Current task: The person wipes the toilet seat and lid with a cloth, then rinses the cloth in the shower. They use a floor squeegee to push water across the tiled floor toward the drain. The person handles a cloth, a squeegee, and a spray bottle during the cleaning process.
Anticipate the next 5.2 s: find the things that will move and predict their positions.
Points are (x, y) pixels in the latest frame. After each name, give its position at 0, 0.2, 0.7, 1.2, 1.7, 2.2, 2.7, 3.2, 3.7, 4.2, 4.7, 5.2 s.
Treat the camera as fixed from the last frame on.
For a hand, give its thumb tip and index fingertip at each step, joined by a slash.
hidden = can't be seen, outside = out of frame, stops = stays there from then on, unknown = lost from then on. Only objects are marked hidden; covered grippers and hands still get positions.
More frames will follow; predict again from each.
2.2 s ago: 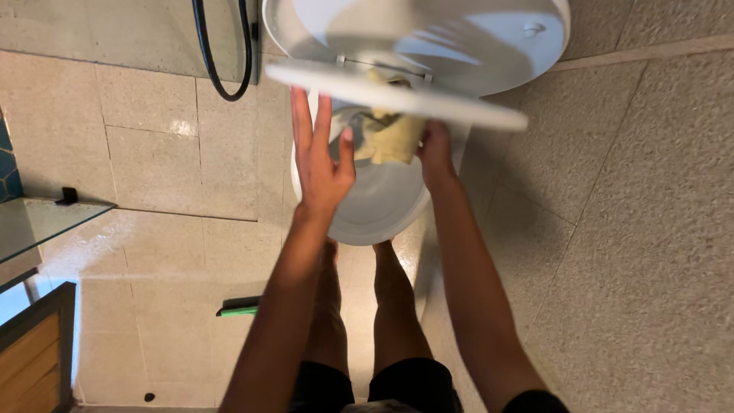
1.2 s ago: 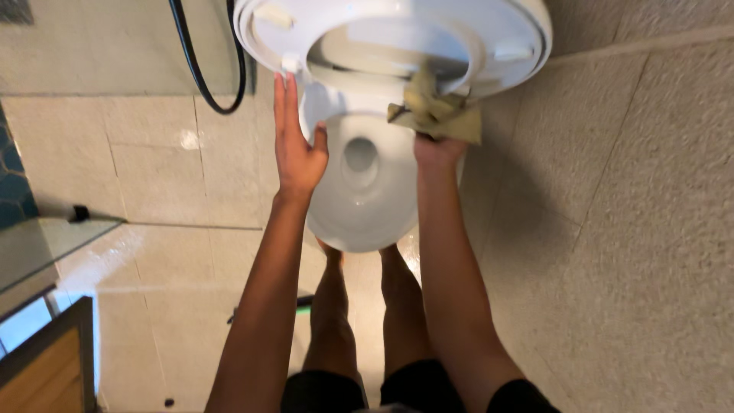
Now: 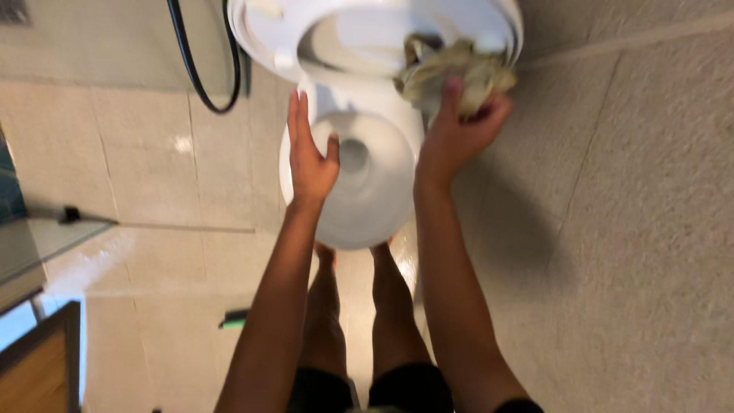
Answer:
yellow cleaning cloth: (452, 76) (439, 92) (450, 78) (454, 89) (371, 106) (292, 94) (273, 102) (362, 125) (374, 160) (392, 221) (358, 238) (270, 211)
white toilet seat ring: (373, 37) (373, 37) (373, 37) (373, 37) (373, 37) (373, 37) (373, 37) (373, 37) (366, 102) (343, 179) (323, 182) (325, 184)
left hand: (333, 135)/(300, 89) (329, 130)/(295, 83) (341, 125)/(307, 72) (320, 135)/(287, 89) (296, 155)/(268, 114) (282, 160)/(255, 120) (252, 154)/(223, 121) (292, 142)/(280, 117) (299, 130)/(329, 110) (273, 208)/(291, 189) (247, 219)/(281, 197) (245, 218)/(279, 200)
right hand: (455, 85)/(473, 95) (465, 92)/(470, 96) (452, 91)/(480, 81) (458, 100)/(467, 112) (384, 102)/(385, 95) (315, 91)/(316, 78) (290, 86)/(283, 74) (382, 117)/(387, 105) (377, 129)/(389, 96) (438, 195)/(442, 191) (324, 279)/(318, 267) (265, 211)/(277, 179)

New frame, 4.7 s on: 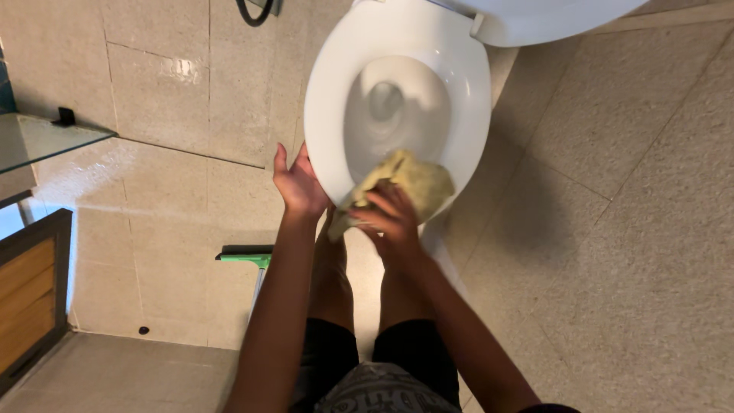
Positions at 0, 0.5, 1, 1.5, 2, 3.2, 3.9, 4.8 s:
yellow cleaning cloth: (404, 186) (313, 141) (320, 162) (318, 68) (378, 18) (344, 31) (442, 132) (437, 76)
left hand: (281, 148)/(320, 131) (277, 148)/(315, 134) (267, 137)/(311, 134) (268, 130)/(316, 138) (282, 134)/(314, 141) (296, 139)/(314, 141) (335, 154)/(315, 137) (349, 144)/(348, 97)
right hand: (360, 224)/(356, 210) (307, 140)/(326, 106) (313, 179)/(308, 155) (324, 87)/(332, 56) (388, 22)/outside (349, 36)/(366, 25) (437, 141)/(444, 126) (448, 77)/(458, 60)

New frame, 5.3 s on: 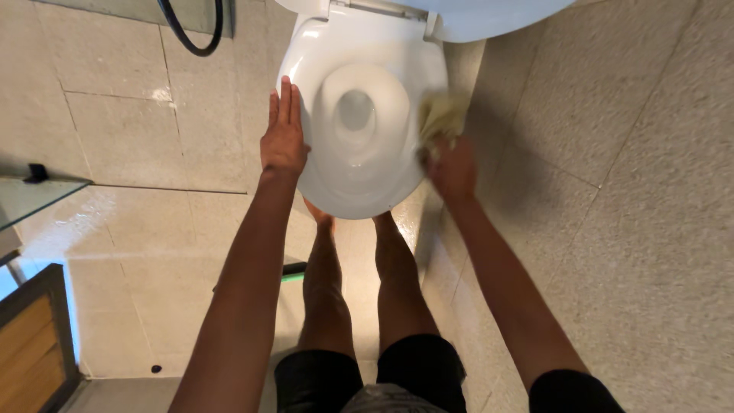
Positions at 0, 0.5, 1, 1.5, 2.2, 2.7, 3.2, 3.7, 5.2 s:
yellow cleaning cloth: (439, 119) (397, 27) (403, 39) (291, 49) (317, 16) (333, 73) (315, 14) outside outside
left hand: (302, 148)/(289, 84) (306, 148)/(291, 84) (308, 153)/(292, 88) (308, 151)/(291, 93) (274, 34)/(280, 27) (308, 47)/(319, 49) (252, 19)/outside (254, 19)/outside outside
right hand: (428, 153)/(435, 134) (382, 27)/(390, 2) (408, 52)/(421, 19) (304, 67)/(281, 45) (369, 30)/(363, 39) (354, 53)/(328, 53) outside outside outside

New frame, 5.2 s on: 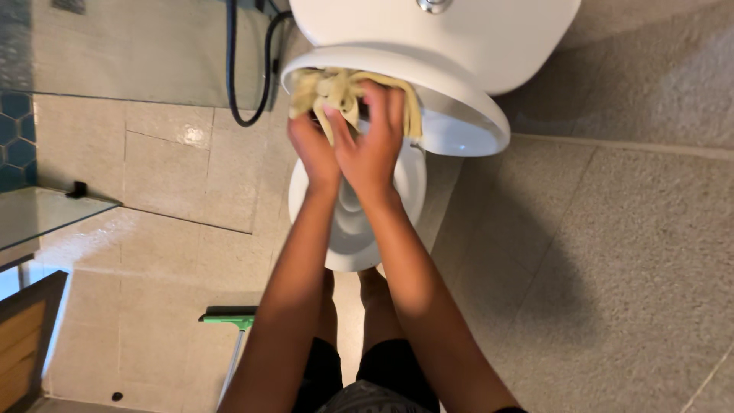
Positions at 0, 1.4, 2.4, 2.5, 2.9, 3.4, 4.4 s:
yellow cleaning cloth: (344, 96) (442, 138) (464, 147) (437, 147) (432, 145) (426, 108) (346, 115)
left hand: (341, 103)/(332, 94) (355, 158)/(357, 151) (350, 165)/(354, 159) (348, 166)/(351, 159) (347, 163)/(349, 158) (342, 162)/(346, 159) (311, 156)/(315, 152)
right hand: (328, 112)/(357, 88) (427, 131)/(449, 131) (453, 145)/(468, 142) (421, 156)/(428, 153) (429, 140)/(440, 135) (376, 130)/(386, 122) (332, 123)/(341, 119)

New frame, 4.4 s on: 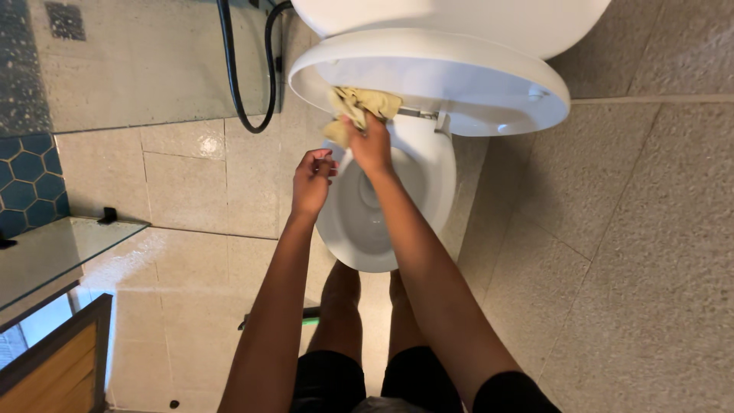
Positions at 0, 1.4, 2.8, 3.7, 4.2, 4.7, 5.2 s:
yellow cleaning cloth: (360, 109) (339, 210) (380, 229) (360, 146) (415, 132) (460, 164) (381, 267)
white toilet lid: (430, 83) (412, 84) (383, 180) stops
left hand: (328, 159)/(331, 154) (334, 223)/(323, 202) (379, 258)/(363, 226) (372, 237)/(352, 207) (369, 240)/(353, 208) (367, 240)/(353, 206) (374, 291)/(364, 265)
right hand: (346, 120)/(354, 115) (584, 128)/(557, 109) (385, 237)/(398, 205) (350, 151)/(330, 132) (413, 106)/(417, 88) (480, 155)/(468, 162) (402, 260)/(396, 251)

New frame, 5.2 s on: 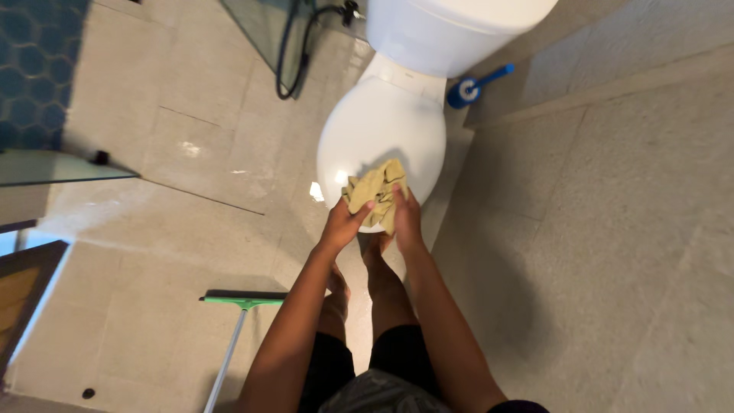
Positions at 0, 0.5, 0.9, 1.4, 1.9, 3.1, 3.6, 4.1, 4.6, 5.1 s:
yellow cleaning cloth: (377, 192) (257, 278) (188, 370) (118, 284) outside outside outside outside outside outside
left hand: (371, 203)/(363, 191) (215, 287)/(199, 261) (169, 397)/(125, 331) (23, 292)/(27, 250) outside outside outside outside outside outside
right hand: (395, 187)/(390, 186) (289, 261)/(290, 261) (160, 327)/(165, 319) (137, 288)/(147, 225) outside outside outside outside outside outside

